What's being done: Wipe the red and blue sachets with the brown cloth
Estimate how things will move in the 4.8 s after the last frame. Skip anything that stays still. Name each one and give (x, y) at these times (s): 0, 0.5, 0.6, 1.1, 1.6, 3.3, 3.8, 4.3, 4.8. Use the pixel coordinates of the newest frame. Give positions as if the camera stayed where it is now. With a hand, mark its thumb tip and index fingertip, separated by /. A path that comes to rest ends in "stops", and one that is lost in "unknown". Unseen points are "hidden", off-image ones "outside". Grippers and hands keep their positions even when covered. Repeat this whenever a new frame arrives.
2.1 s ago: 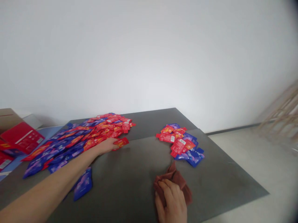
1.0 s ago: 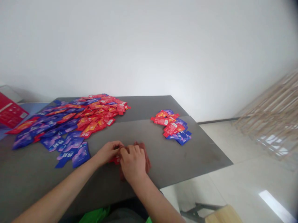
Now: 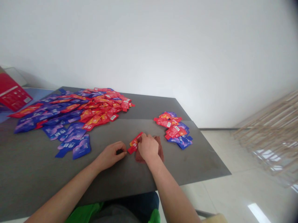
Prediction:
brown cloth: (150, 151) (152, 144) (153, 142) (146, 156) (148, 154) (160, 162) (159, 161) (153, 144) (145, 149)
red sachet: (136, 143) (137, 143) (135, 144) (129, 151) (131, 151) hidden (128, 144) (129, 146) (124, 152)
right hand: (143, 140)/(143, 139) (145, 133)/(146, 132) (144, 137)/(145, 135) (133, 148)/(135, 146) (141, 143)/(142, 143) (144, 157)/(142, 153) (144, 155)/(143, 150) (138, 138)/(139, 136) (132, 144)/(133, 142)

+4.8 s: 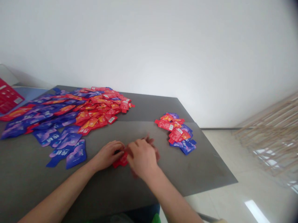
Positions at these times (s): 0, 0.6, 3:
brown cloth: (146, 155) (156, 147) (149, 167)
red sachet: (122, 159) (129, 153) (169, 134)
left hand: (125, 152)/(123, 155) (124, 151)/(122, 155) (58, 157)/(52, 157)
right hand: (132, 149)/(133, 147) (144, 142)/(144, 142) (136, 180)/(138, 172)

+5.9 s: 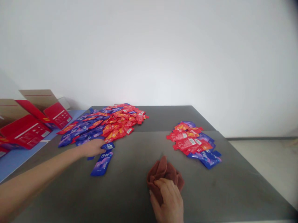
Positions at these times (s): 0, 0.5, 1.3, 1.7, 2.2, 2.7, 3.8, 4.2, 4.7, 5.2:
brown cloth: (165, 177) (167, 176) (158, 168) (162, 163) (164, 168) (152, 180) (169, 180) (170, 180) (166, 183) (160, 180)
blue sachet: (105, 148) (138, 165) (141, 164) (146, 162) (147, 164) (137, 167) (145, 163) (144, 167) (138, 167) (136, 168)
left hand: (104, 151)/(104, 152) (137, 169)/(135, 171) (144, 171)/(146, 168) (144, 168)/(143, 172) (145, 170)/(143, 174) (144, 170)/(143, 174) (144, 167)/(142, 172) (140, 172)/(137, 176) (132, 174)/(133, 172) (136, 178)/(138, 172)
right hand: (153, 190)/(154, 183) (155, 185)/(155, 180) (150, 159)/(148, 156) (157, 154)/(156, 151) (154, 154)/(154, 153) (144, 157)/(145, 158) (150, 169)/(149, 158) (152, 166)/(152, 166) (147, 165)/(147, 167) (141, 171)/(144, 170)

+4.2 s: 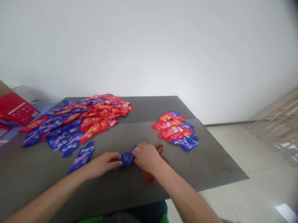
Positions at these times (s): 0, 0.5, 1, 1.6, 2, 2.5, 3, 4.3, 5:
brown cloth: (153, 167) (149, 169) (144, 168) (127, 158) (141, 157) (144, 149) (137, 166) (148, 145) (154, 147)
blue sachet: (128, 158) (121, 159) (118, 160) (114, 151) (122, 160) (134, 147) (125, 155) (125, 161) (161, 128)
left hand: (124, 163)/(121, 167) (115, 166)/(116, 164) (118, 169)/(121, 163) (118, 156)/(112, 163) (119, 159)/(117, 165) (118, 160)/(114, 167) (119, 158)/(116, 166) (118, 160)/(116, 167) (118, 159)/(118, 163)
right hand: (136, 156)/(136, 156) (131, 156)/(131, 158) (124, 162)/(128, 161) (117, 149)/(123, 143) (132, 156)/(131, 150) (141, 145)/(141, 141) (122, 168)/(123, 162) (138, 142)/(139, 141) (148, 141)/(148, 139)

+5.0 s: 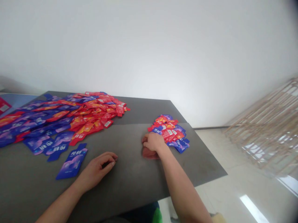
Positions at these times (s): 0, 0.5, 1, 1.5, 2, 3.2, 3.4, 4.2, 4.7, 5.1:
brown cloth: (151, 149) (140, 166) (141, 167) (141, 166) (142, 167) (127, 153) (108, 170) (134, 164) (116, 174) (116, 176)
blue sachet: (73, 163) (73, 163) (72, 165) (84, 160) (95, 157) (104, 165) (102, 165) (95, 163) (94, 163) (95, 166)
left hand: (115, 163)/(114, 167) (94, 195)/(103, 186) (62, 173)/(57, 172) (78, 170)/(80, 159) (90, 167)/(90, 161) (102, 169)/(102, 169) (101, 169)/(104, 167) (96, 163)/(97, 162) (96, 160)/(99, 163) (99, 161)/(107, 164)
right hand: (146, 143)/(145, 142) (131, 164)/(132, 158) (132, 165)/(131, 160) (131, 164)/(131, 159) (130, 165)/(131, 159) (120, 148)/(120, 145) (92, 178)/(94, 172) (114, 174)/(114, 167) (92, 191)/(94, 174) (93, 191)/(94, 174)

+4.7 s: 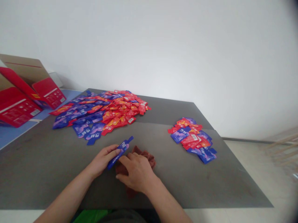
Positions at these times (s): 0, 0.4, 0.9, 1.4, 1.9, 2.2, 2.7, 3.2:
brown cloth: (137, 167) (137, 169) (141, 169) (141, 169) (140, 170) (138, 170) (145, 151) (142, 153)
blue sachet: (120, 152) (121, 156) (127, 157) (129, 154) (126, 152) (126, 150) (125, 154) (123, 154)
left hand: (122, 150)/(123, 153) (124, 152)/(129, 156) (132, 154)/(131, 161) (125, 158)/(130, 153) (125, 160)/(129, 154) (124, 157)/(126, 157) (125, 158)/(126, 161) (124, 158)/(125, 161)
right hand: (118, 177)/(120, 162) (118, 177)/(120, 162) (123, 173)/(127, 161) (122, 169)/(128, 161) (123, 167)/(128, 161) (124, 167)/(128, 161) (137, 144)/(137, 142) (134, 146)/(134, 144)

